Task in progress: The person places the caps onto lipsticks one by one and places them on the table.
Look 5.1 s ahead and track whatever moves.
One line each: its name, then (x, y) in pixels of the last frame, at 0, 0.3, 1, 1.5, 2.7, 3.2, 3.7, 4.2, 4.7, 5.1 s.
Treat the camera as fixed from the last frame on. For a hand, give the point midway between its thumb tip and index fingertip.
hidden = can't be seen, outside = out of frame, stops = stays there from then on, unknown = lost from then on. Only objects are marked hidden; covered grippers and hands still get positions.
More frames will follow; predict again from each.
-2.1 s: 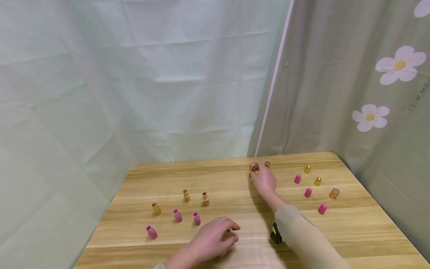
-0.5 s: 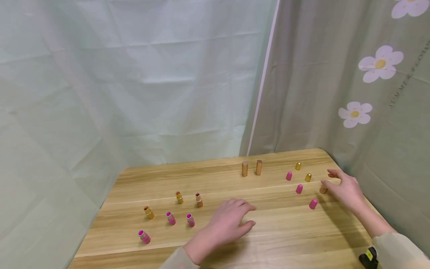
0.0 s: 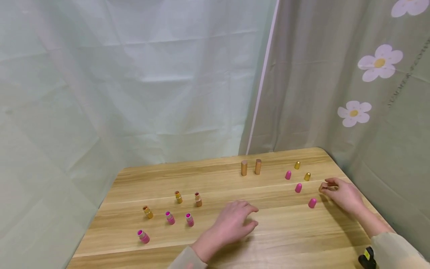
rose-gold lipstick cap: (323, 187) (323, 187) (322, 174) (304, 170) (263, 181) (260, 182) (260, 182) (260, 182) (260, 182) (256, 183)
rose-gold lipstick base: (198, 200) (198, 200) (198, 200) (198, 200) (198, 200) (199, 199) (198, 198) (197, 188) (201, 185) (211, 189)
left hand: (251, 218) (251, 221) (250, 223) (245, 219) (194, 192) (190, 200) (190, 202) (192, 193) (195, 191) (203, 193)
right hand: (317, 186) (316, 187) (313, 176) (297, 172) (254, 182) (251, 183) (252, 183) (252, 183) (252, 182) (248, 184)

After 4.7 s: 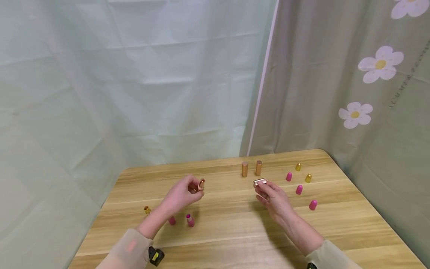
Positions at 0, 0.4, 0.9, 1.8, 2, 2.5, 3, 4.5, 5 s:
rose-gold lipstick cap: (260, 182) (256, 183) (250, 186) (240, 189) (239, 190) (234, 191) (233, 192) (235, 186) (239, 177)
rose-gold lipstick base: (201, 185) (211, 189) (219, 190) (225, 193) (225, 192) (223, 194) (223, 195) (232, 193) (237, 183)
left hand: (195, 192) (203, 194) (212, 195) (218, 196) (218, 196) (219, 197) (219, 197) (225, 194) (229, 185)
right hand: (252, 183) (248, 185) (241, 188) (232, 190) (231, 191) (228, 192) (226, 192) (240, 193) (255, 197)

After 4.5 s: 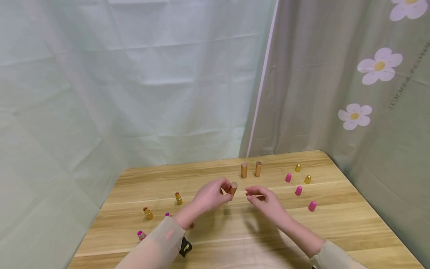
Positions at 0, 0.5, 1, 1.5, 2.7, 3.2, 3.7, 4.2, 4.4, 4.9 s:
rose-gold lipstick cap: (234, 187) (238, 178) (236, 177) (233, 171) stops
rose-gold lipstick base: (231, 194) (236, 184) (236, 184) (233, 177) stops
pink lipstick cap: (312, 205) (312, 205) (312, 205) (312, 205) (312, 205) (312, 205) (312, 205) (312, 205) (312, 204) (306, 199)
left hand: (225, 194) (228, 185) (227, 183) (224, 176) (220, 157) (234, 174) (243, 203) (245, 236) (245, 240) (239, 238)
right hand: (239, 194) (255, 198) (256, 200) (255, 202) (282, 189) (298, 185) (305, 197) (304, 206) (303, 207) (298, 199)

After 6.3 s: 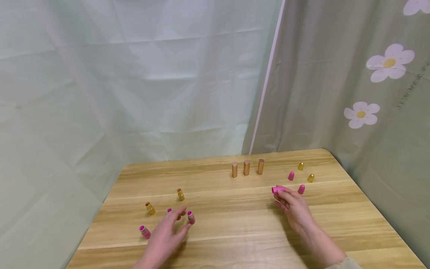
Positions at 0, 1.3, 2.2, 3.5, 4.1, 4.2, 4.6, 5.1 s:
pink lipstick cap: (278, 191) (274, 191) (267, 187) (244, 195) (239, 198) stops
pink lipstick base: (191, 217) (193, 216) (213, 203) (228, 198) stops
left hand: (181, 217) (189, 220) (207, 205) (220, 201) (221, 202) stops
right hand: (270, 189) (266, 191) (259, 187) (236, 195) (231, 197) stops

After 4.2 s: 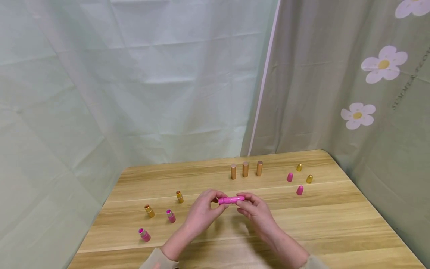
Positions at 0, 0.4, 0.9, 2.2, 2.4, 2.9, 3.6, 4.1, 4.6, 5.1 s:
pink lipstick cap: (238, 199) (238, 199) (239, 199) (241, 197) (241, 197) (238, 197) (229, 195) (226, 192) (223, 181) (222, 173)
pink lipstick base: (225, 201) (226, 201) (227, 201) (230, 202) (230, 202) (232, 203) (228, 201) (226, 197) (224, 186) (223, 178)
left hand: (220, 203) (222, 204) (223, 204) (225, 205) (225, 205) (228, 206) (223, 201) (220, 197) (217, 187) (215, 179)
right hand: (230, 199) (230, 200) (230, 199) (232, 196) (232, 196) (230, 197) (253, 199) (262, 204) (264, 206) (265, 208)

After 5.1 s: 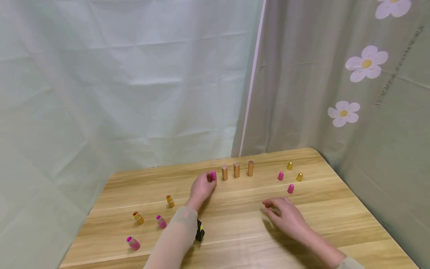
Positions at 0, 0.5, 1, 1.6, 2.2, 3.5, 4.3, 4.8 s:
pink lipstick cap: (291, 188) (291, 188) (291, 188) (291, 188) (291, 188) (285, 183) (277, 187) (276, 187)
left hand: (207, 181) (206, 177) (197, 164) (206, 174) (237, 218) (226, 222) (173, 218) (117, 219)
right hand: (257, 208) (260, 206) (281, 191) (289, 182) (284, 186) (276, 184) (270, 188) (268, 187)

